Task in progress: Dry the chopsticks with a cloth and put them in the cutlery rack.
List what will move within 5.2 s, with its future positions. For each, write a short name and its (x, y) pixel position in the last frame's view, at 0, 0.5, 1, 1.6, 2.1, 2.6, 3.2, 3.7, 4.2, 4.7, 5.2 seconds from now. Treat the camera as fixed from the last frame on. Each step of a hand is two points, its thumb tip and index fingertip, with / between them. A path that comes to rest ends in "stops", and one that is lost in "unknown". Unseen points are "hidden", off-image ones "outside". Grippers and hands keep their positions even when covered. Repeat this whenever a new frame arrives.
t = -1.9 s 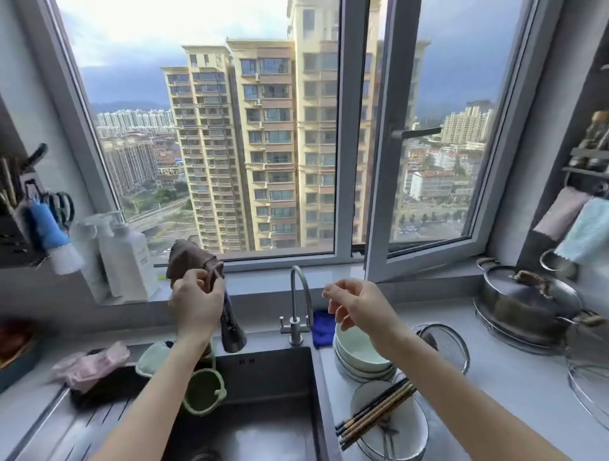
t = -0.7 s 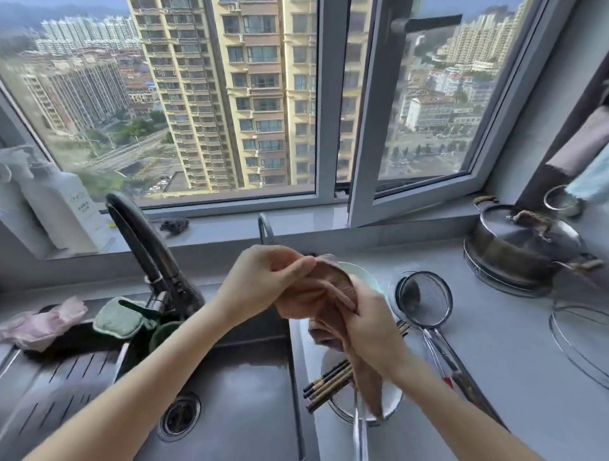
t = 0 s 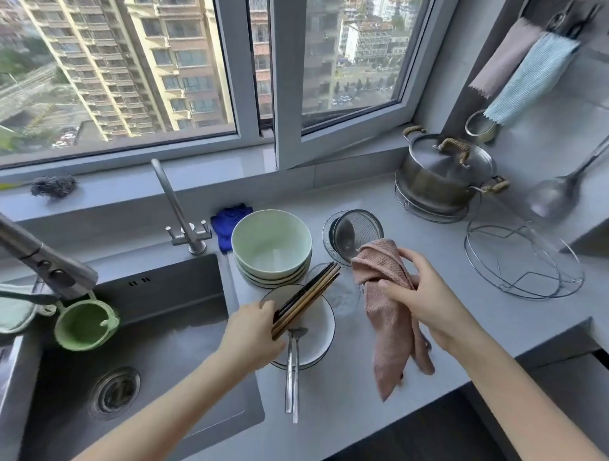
pinkish-brown drying cloth: (390, 314) (379, 326) (363, 283) (237, 264) (157, 265) outside outside outside outside outside outside
pair of black chopsticks: (301, 295) (297, 295) (297, 261) (237, 254) (72, 231) outside outside outside outside outside hidden
left hand: (286, 332)/(272, 317) (278, 313)/(271, 317) (263, 274)/(264, 292) (213, 255)/(218, 290) (87, 272)/(104, 291) outside outside outside outside outside unknown
right hand: (374, 282)/(386, 247) (363, 300)/(374, 266) (350, 268)/(369, 227) (247, 240)/(243, 231) (177, 203)/(159, 218) outside outside outside outside outside outside

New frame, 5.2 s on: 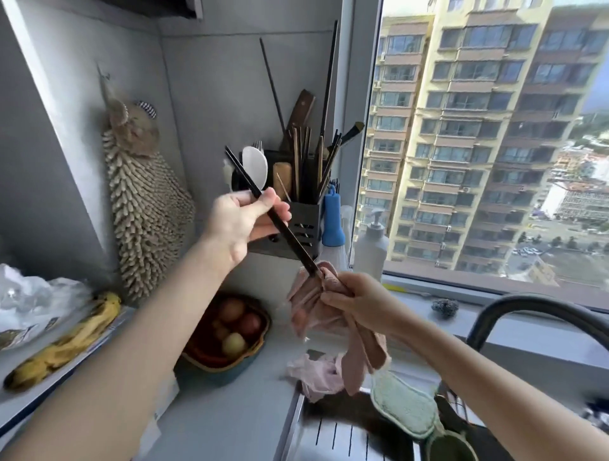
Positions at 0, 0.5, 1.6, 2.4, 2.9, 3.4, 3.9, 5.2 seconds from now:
pinkish-brown drying cloth: (331, 318) (369, 270) outside hidden outside outside outside (399, 377)
pair of black chopsticks: (274, 217) (281, 126) hidden hidden hidden hidden hidden (299, 163)
pair of thin wooden chopsticks: outside outside outside outside outside outside outside (395, 362)
left hand: (271, 191)/(276, 200) (290, 112)/(287, 119) outside outside outside outside outside (382, 289)/(387, 301)
right hand: (322, 295)/(327, 301) (362, 253)/(358, 251) outside unknown

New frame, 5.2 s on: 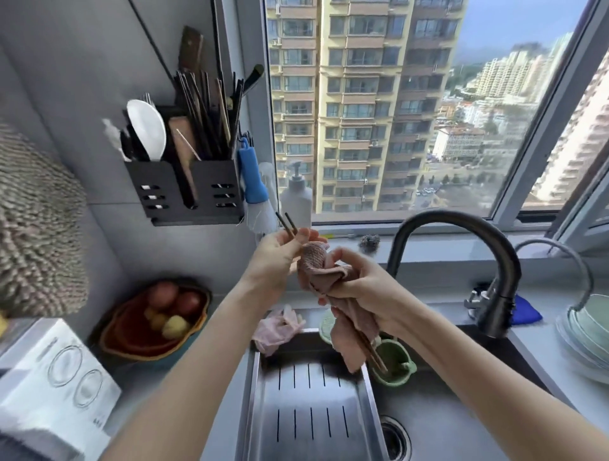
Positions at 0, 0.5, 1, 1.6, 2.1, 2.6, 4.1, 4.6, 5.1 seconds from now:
pinkish-brown drying cloth: (336, 299) (330, 298) (358, 239) (332, 223) (341, 235) (351, 243) outside outside outside
pair of thin wooden chopsticks: (331, 290) (274, 220) (183, 114) (178, 67) (186, 85) (191, 102) hidden hidden hidden
pair of thick wooden chopsticks: hidden hidden hidden hidden hidden hidden outside outside (577, 324)
left hand: (310, 228)/(316, 238) (271, 204)/(281, 207) (180, 89)/(173, 94) (185, 39)/(179, 44) (199, 69)/(189, 67) (204, 99)/(184, 95) outside (604, 371)/outside (501, 339)/(516, 362)
right hand: (324, 296)/(327, 273) (322, 298)/(322, 275) (344, 236)/(338, 205) (321, 226)/(311, 194) (329, 238)/(318, 208) (335, 241)/(328, 205) outside outside outside

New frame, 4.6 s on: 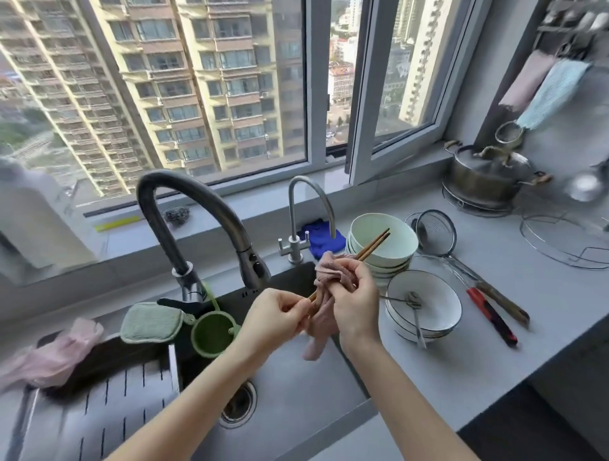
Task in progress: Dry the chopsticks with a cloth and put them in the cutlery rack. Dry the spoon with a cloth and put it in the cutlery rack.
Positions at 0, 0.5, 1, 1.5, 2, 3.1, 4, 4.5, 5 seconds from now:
pinkish-brown drying cloth: (326, 299) (351, 270) (232, 294) (181, 364) (181, 352) outside (189, 304) (494, 357) (510, 327)
pair of thick wooden chopsticks: (343, 271) (250, 270) (238, 289) (142, 300) (108, 271) outside outside stops
long metal spoon: (400, 300) (400, 300) (400, 300) (400, 300) (400, 300) (400, 300) (400, 300) (400, 300) (414, 286)
left hand: (308, 299)/(315, 325) (208, 305)/(218, 325) (189, 306)/(203, 332) (116, 259)/(125, 263) (77, 246)/(85, 249) outside outside (396, 283)/(385, 288) (378, 286)/(386, 290)
right hand: (328, 281)/(330, 264) (357, 251)/(367, 236) (234, 299)/(221, 289) (178, 365)/(164, 342) (174, 347)/(159, 326) outside (168, 278)/(160, 241) (490, 355)/(507, 308) (506, 320)/(519, 283)

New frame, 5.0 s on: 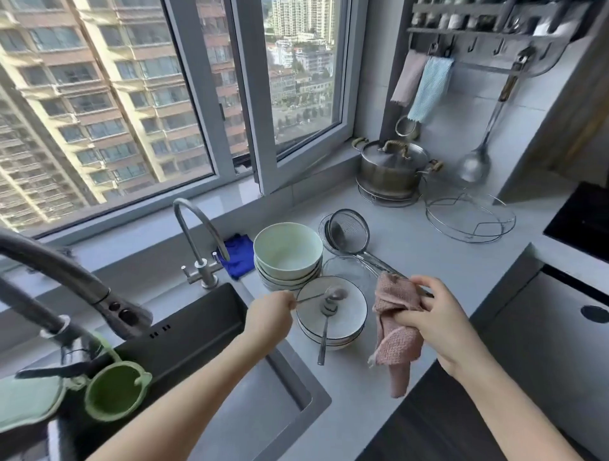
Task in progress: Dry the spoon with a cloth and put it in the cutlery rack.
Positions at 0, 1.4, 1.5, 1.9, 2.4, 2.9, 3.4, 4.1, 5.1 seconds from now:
pinkish-brown drying cloth: (397, 326) (100, 362) (101, 348) (63, 408) outside outside outside outside outside
long metal spoon: (317, 297) (89, 383) (85, 371) (99, 394) outside outside hidden hidden hidden
left hand: (281, 304)/(292, 306) (51, 424)/(45, 447) (45, 413)/(40, 436) outside outside unknown
right hand: (393, 319)/(401, 280) (95, 352)/(114, 328) (92, 339)/(104, 322) (46, 408)/(45, 386) outside outside outside outside outside

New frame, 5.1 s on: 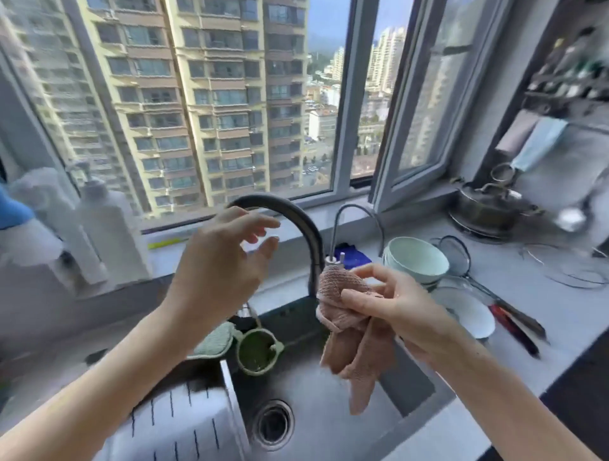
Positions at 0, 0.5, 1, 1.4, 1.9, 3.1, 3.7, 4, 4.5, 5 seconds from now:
pinkish-brown drying cloth: (352, 328) (604, 343) (537, 305) (398, 317) (380, 319) (374, 373) (373, 302) (310, 308) (319, 321) (290, 342)
long metal spoon: hidden (480, 318) (467, 308) (398, 318) (352, 329) (319, 332) (284, 321) (303, 333) (285, 342) (302, 362)
left hand: (274, 241)/(281, 225) (461, 330)/(465, 343) (436, 333)/(450, 339) (371, 336)/(379, 347) (337, 349)/(347, 360) (275, 291)/(277, 305) (284, 322)/(296, 327) (296, 338)/(303, 346) (290, 331)/(300, 337) (254, 290)/(258, 303)
right hand: (331, 302)/(338, 282) (597, 314)/(591, 299) (536, 280)/(539, 276) (394, 306)/(397, 291) (397, 301)/(384, 302) (353, 367)/(331, 358) (367, 278)/(358, 268) (309, 307)/(305, 295) (330, 285)/(314, 295) (267, 331)/(264, 329)

